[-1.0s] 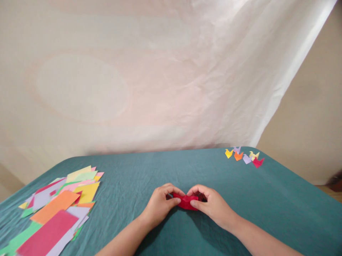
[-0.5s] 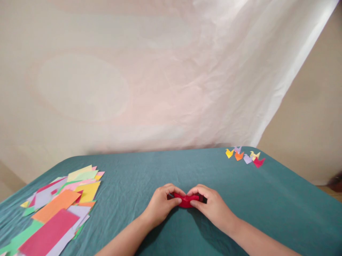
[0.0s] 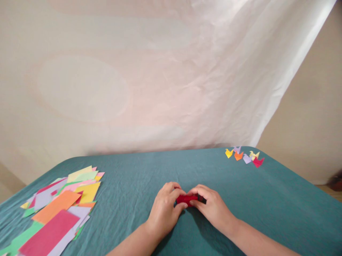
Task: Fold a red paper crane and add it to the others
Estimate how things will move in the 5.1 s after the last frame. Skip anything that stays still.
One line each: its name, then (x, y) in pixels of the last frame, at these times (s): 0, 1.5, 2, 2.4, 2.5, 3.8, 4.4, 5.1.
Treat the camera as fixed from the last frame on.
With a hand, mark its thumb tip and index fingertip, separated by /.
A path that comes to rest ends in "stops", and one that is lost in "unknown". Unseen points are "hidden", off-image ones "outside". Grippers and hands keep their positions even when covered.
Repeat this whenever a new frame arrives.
left hand: (183, 204)/(188, 197) (185, 202)/(188, 202) (184, 201)/(187, 202) (185, 202)/(188, 200) (187, 202)/(190, 199) (182, 194)/(184, 194) (187, 197)/(189, 195) (184, 194)/(187, 195)

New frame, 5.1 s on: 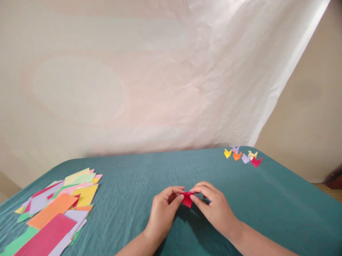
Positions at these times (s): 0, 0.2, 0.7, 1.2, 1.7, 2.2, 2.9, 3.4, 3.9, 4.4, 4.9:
red origami paper crane: (187, 200) (186, 200) (186, 204) (185, 211) (185, 213) (186, 215) (185, 217) (183, 219) (183, 222) (181, 214) (181, 199)
left hand: (183, 196)/(185, 197) (181, 195)/(184, 196) (183, 196)/(188, 199) (185, 199)/(189, 203) (184, 199)/(186, 205) (183, 201)/(187, 206) (182, 204)/(186, 209) (181, 206)/(184, 212) (181, 209)/(184, 216) (181, 201)/(183, 206) (176, 189)/(174, 185)
right hand: (194, 196)/(191, 196) (195, 197)/(192, 198) (194, 199)/(190, 200) (193, 199)/(191, 205) (192, 201)/(192, 208) (192, 201)/(191, 208) (192, 203)/(192, 209) (192, 204)/(191, 209) (193, 211)/(193, 214) (191, 199)/(191, 205) (187, 204)/(189, 205)

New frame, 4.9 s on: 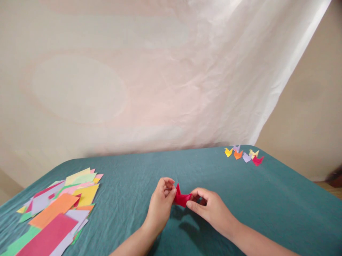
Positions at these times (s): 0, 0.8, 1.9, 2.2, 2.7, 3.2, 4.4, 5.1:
left hand: (177, 189)/(175, 184) (177, 196)/(181, 197) (181, 200)/(184, 197) (181, 203)/(185, 198) (180, 202)/(186, 198) (180, 202)/(184, 199) (180, 200)/(184, 202) (180, 199)/(184, 202)
right hand: (188, 203)/(190, 204) (196, 198)/(191, 192) (194, 200)/(189, 196) (194, 202)/(189, 198) (193, 203)/(188, 198) (189, 204)/(187, 201) stops

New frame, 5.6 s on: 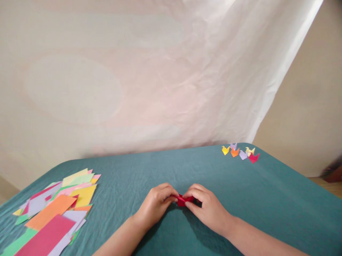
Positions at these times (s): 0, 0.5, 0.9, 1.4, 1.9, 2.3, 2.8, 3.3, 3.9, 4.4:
red origami paper crane: (182, 201) (182, 204) (179, 203) (181, 207) (179, 201) (183, 196) (185, 199) (192, 199) (184, 198) (189, 199)
left hand: (177, 197)/(181, 199) (178, 199)/(184, 202) (177, 198)/(181, 203) (175, 197)/(178, 203) (173, 192)/(175, 193) (178, 195)/(181, 195) (181, 196)/(185, 196) (181, 200)/(185, 200) (185, 203)/(183, 190) (188, 201)/(186, 195)
right hand: (188, 203)/(183, 202) (187, 202)/(185, 207) (186, 203)/(184, 207) (188, 203)/(185, 206) (188, 201)/(186, 202) (191, 197)/(187, 199) (190, 198)/(185, 197) (192, 198)/(189, 190) (191, 200)/(190, 204) (194, 188)/(190, 185)

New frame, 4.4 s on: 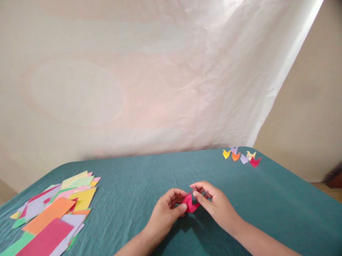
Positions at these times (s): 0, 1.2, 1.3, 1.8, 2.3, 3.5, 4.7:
red origami paper crane: (190, 204) (192, 220) (192, 218) (194, 224) (194, 226) (196, 213) (187, 201)
left hand: (189, 206)/(187, 199) (187, 205)/(189, 212) (187, 204)/(188, 211) (189, 207)/(189, 215) (188, 213)/(188, 221) (189, 207)/(188, 204) (182, 203)/(184, 205)
right hand: (196, 192)/(191, 189) (193, 200)/(190, 200) (192, 200)/(190, 202) (190, 206)/(192, 209) (192, 206)/(193, 210) (192, 199)/(192, 203) (194, 202)/(190, 201)

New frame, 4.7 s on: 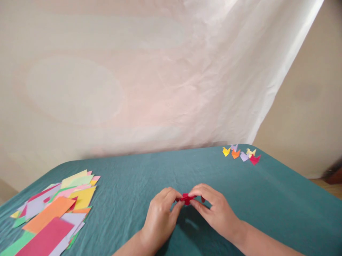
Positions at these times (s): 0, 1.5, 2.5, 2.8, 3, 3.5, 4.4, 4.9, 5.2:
right hand: (194, 201)/(190, 199) (191, 202)/(191, 202) (193, 204)/(192, 207) (193, 202)/(192, 202) (193, 203)/(192, 203) (194, 198)/(193, 201) (193, 203)/(192, 207) (193, 203)/(190, 208) (193, 202)/(190, 209)

